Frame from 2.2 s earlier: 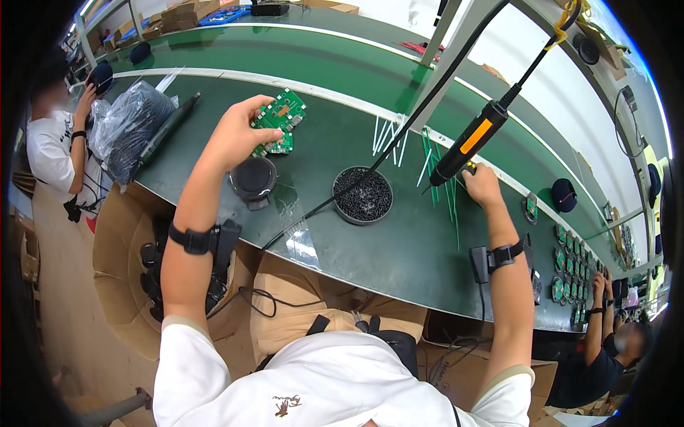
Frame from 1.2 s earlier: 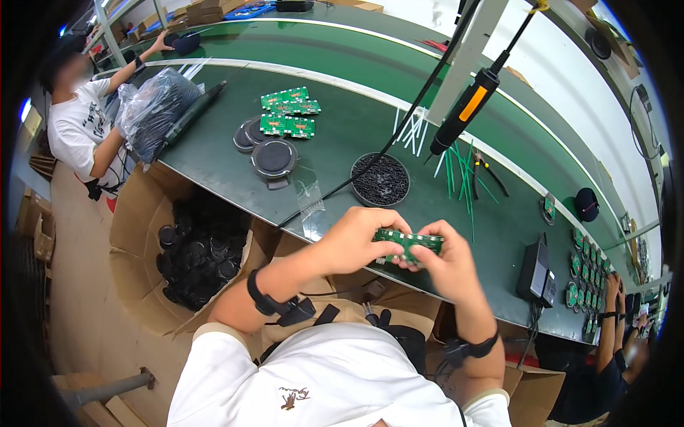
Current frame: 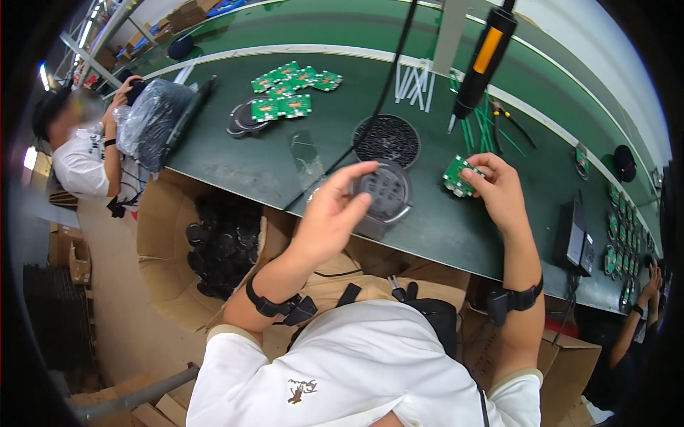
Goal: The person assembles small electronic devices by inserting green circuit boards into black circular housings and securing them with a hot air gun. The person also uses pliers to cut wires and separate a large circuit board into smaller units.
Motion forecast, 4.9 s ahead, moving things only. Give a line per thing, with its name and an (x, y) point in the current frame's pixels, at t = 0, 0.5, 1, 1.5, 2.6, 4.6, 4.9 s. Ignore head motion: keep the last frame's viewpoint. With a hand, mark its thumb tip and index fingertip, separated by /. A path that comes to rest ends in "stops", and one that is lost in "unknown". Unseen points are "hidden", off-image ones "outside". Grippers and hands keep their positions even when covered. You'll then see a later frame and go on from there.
green circuit board: (462, 177) (469, 172) (451, 192) (438, 219) hidden (431, 220) (431, 222)
black round housing: (379, 194) (420, 217) (435, 227) (427, 225) (435, 228) (430, 221) (431, 223)
left hand: (368, 198)/(372, 162) (418, 252)/(414, 198) (435, 208)/(435, 195) (422, 261)/(423, 201) (421, 231)/(426, 212) (420, 250)/(432, 219) (422, 265)/(433, 226)
right hand: (465, 172)/(466, 167) (469, 166)/(470, 156) (455, 193)/(451, 173) (450, 214)/(446, 201) (441, 233)/(441, 214) (450, 244)/(440, 229) (453, 253)/(440, 234)

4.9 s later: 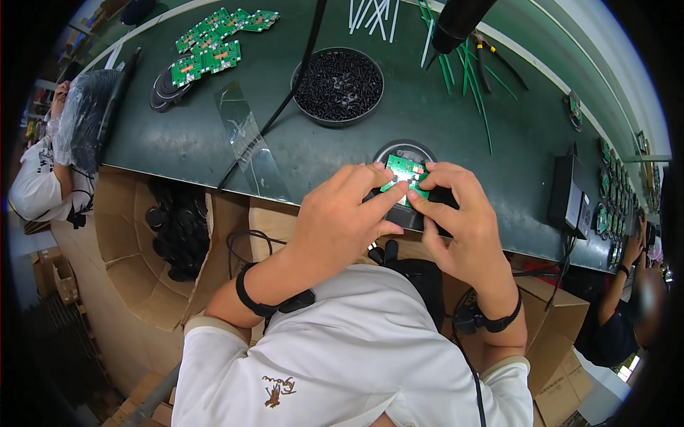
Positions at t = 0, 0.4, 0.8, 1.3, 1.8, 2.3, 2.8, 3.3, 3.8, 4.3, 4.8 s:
black and orange electric screwdriver: (460, 19) outside (538, 30) (560, 55) (577, 99) (572, 104) (550, 97) (529, 79) (522, 75) (525, 94) outside
green circuit board: (405, 178) (406, 179) (406, 179) (406, 179) (408, 182) (411, 183) (411, 182) (410, 181) (410, 177) (413, 179) (400, 162)
left hand: (397, 233)/(408, 185) (357, 112)/(359, 99) (349, 83)/(341, 80) (378, 142)/(380, 133) (387, 165)/(392, 152) (394, 169)/(396, 154) (399, 177)/(406, 146) (400, 178)/(404, 144) (408, 181)/(400, 141) (405, 185)/(404, 146) (385, 167)/(385, 144)
right hand: (435, 217)/(418, 196) (428, 8)/outside (471, 43)/(444, 8) (493, 39)/(468, 4) (505, 61)/(486, 22) (503, 51)/(481, 17) (467, 53)/(457, 18) (448, 60)/(442, 31) (435, 56)/(440, 48) (407, 81)/(429, 78) (409, 168)/(438, 118)

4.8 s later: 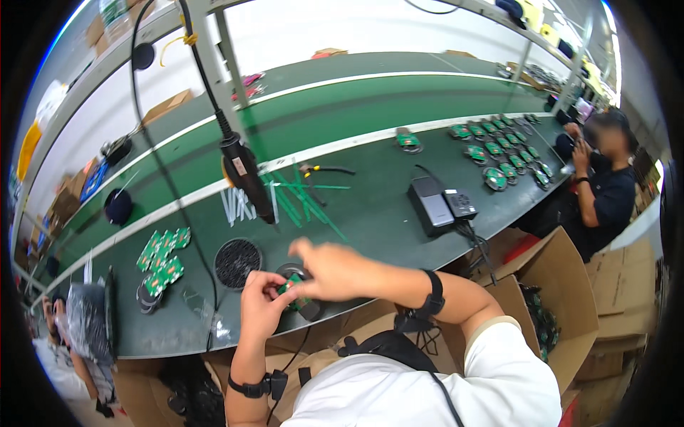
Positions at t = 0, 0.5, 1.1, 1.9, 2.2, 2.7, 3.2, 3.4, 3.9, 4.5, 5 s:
yellow and black cutting pliers: (315, 175) (315, 175) (315, 175) (315, 175) (315, 175) (327, 173) (379, 212) (380, 280) (352, 268) (347, 260) (335, 299)
green circuit board: (293, 288) (530, 167) hidden hidden hidden hidden hidden hidden hidden hidden hidden
black round housing: (298, 290) (531, 170) hidden hidden hidden hidden hidden hidden hidden hidden hidden
navy blue cap: (119, 206) (119, 206) (119, 206) (129, 201) (131, 198) (160, 311) (267, 313) (267, 311) (274, 311) (263, 311) (261, 310)
white zip tie: hidden hidden (130, 187) (139, 177) (149, 169) (196, 200) (341, 276) (341, 299) (330, 266) (326, 267) (344, 281)
left hand: (293, 296)/(283, 283) (297, 305)/(296, 300) (303, 302)/(301, 297) (129, 195)/(127, 183) (142, 199)/(138, 182) (183, 328)/(152, 287) (322, 321)/(311, 292) (315, 305)/(311, 290) (303, 298)/(311, 280) (312, 303)/(309, 280) (317, 312)/(313, 291)
right hand: (297, 289)/(298, 249) (535, 168)/(536, 170) (547, 177)/(547, 186) (360, 189)/(361, 167) (339, 193)/(340, 161) (340, 182)/(343, 166) (428, 224)/(389, 201) (410, 312)/(372, 282) (328, 297)/(342, 275) (329, 278)/(340, 259) (342, 306)/(336, 290)

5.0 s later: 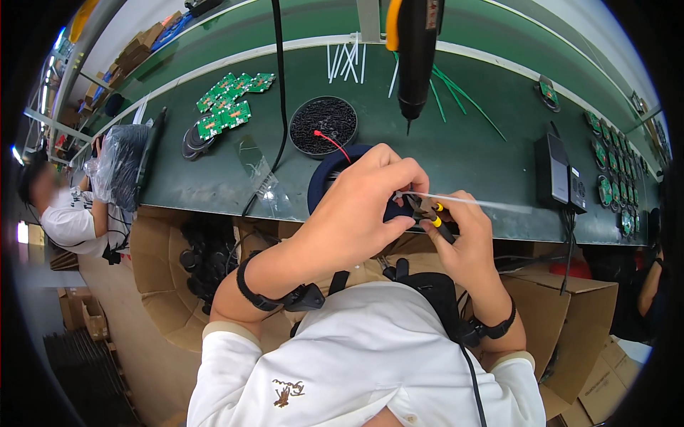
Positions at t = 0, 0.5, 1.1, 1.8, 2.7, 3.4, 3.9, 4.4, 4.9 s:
yellow and black cutting pliers: (432, 215) (429, 214) (399, 236) (500, 29) (459, 63) (462, 71) stops
navy blue cap: (353, 190) (347, 190) (352, 194) (460, 13) (475, 34) stops
white zip tie: (468, 201) (467, 205) (294, 83) (329, 124) hidden hidden hidden hidden hidden
green circuit board: (237, 113) (237, 113) (237, 113) (237, 113) (242, 115) (349, 163) (404, 165) (463, 179) (450, 181)
green circuit board: (211, 126) (211, 126) (211, 126) (211, 126) (209, 127) (296, 174) (248, 116) (240, 112) (240, 112)
black round housing: (198, 138) (198, 138) (198, 138) (198, 138) (198, 138) (198, 138) (198, 138) (184, 135) (358, 216)
left hand: (404, 221)/(415, 192) (407, 220)/(418, 194) (336, 124)/(348, 133) (339, 173)/(343, 176) (227, 131)/(215, 113) (307, 172)/(302, 156) (256, 114)/(246, 101) (182, 127)/(178, 121) (363, 200)/(376, 182)
right hand: (426, 225)/(431, 203) (423, 224)/(427, 203) (410, 244)/(395, 203) (491, 50)/(504, 36) (455, 64)/(465, 50) (331, 166)/(338, 151) (388, 166)/(393, 150) (467, 180)/(471, 168) (449, 184)/(452, 162)

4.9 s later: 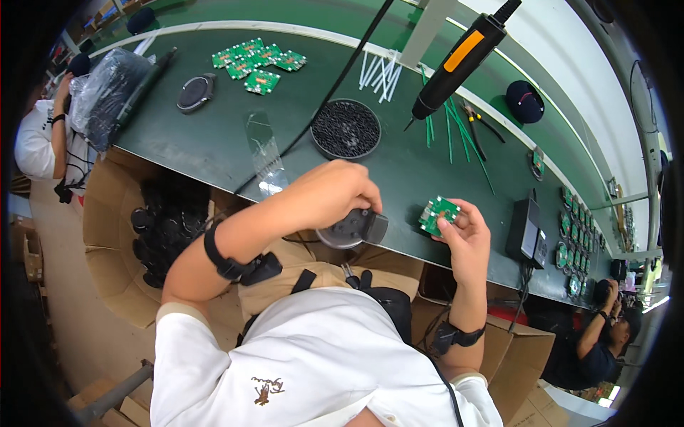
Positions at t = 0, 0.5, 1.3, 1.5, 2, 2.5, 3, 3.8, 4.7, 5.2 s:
green circuit board: (439, 216) (428, 214) (383, 200) (376, 205) (381, 194) hidden hidden hidden hidden (386, 188)
black round housing: (347, 224) (371, 200) (368, 205) (368, 207) (380, 208) (383, 214) (385, 215) (382, 208) (382, 197) (384, 204)
left hand: (361, 211)/(377, 198) (371, 249)/(386, 220) (363, 245)/(372, 180) (365, 244)/(373, 183) (364, 221)/(368, 190) (371, 220)/(371, 197) (373, 220)/(374, 200) (375, 218)/(372, 198) (383, 207)/(376, 196) (373, 214)/(381, 192)
right hand: (441, 218)/(447, 200) (430, 216)/(439, 190) (388, 196)/(390, 182) (379, 198)/(381, 182) (390, 224)/(384, 197) (393, 220)/(389, 199) (390, 223)/(388, 201) (389, 215)/(392, 200) (385, 214)/(393, 192) (396, 215)/(392, 195)

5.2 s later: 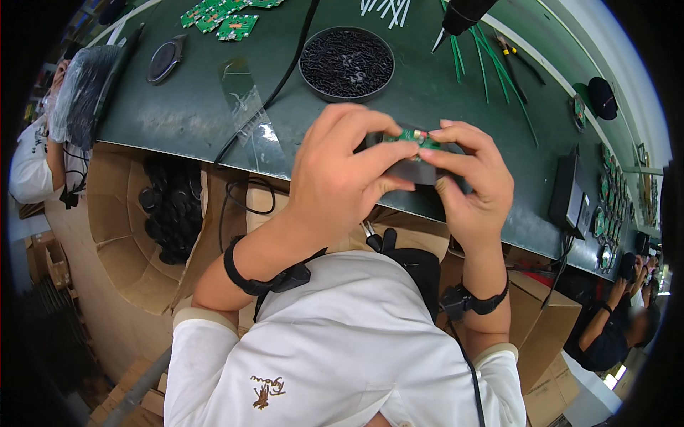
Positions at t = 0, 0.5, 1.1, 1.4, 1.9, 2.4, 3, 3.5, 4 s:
black and orange electric screwdriver: (466, 14) (466, 14) (466, 14) (466, 14) (466, 14) (526, 1) (585, 72) (591, 84) (588, 84)
green circuit board: (415, 141) (397, 166) (403, 175) (402, 179) (415, 156) stops
black round housing: (413, 162) (397, 164) (403, 170) (403, 171) (412, 153) (412, 153) (412, 153) (415, 158) (415, 160)
left hand: (399, 176)/(408, 148) (388, 226)/(398, 173) (389, 228)/(397, 182) (384, 226)/(395, 173) (384, 140)/(387, 109) (366, 66)/(358, 63) (378, 115)/(387, 106) (390, 143)/(399, 128) (392, 145)/(400, 126)
right hand: (428, 173)/(423, 151) (412, 175)/(423, 147) (412, 185)/(417, 146) (411, 189)/(413, 156) (436, 149)/(441, 117) (492, 4)/outside (516, 26)/(502, 12) (516, 28)/(505, 16) (529, 35)/(510, 16)

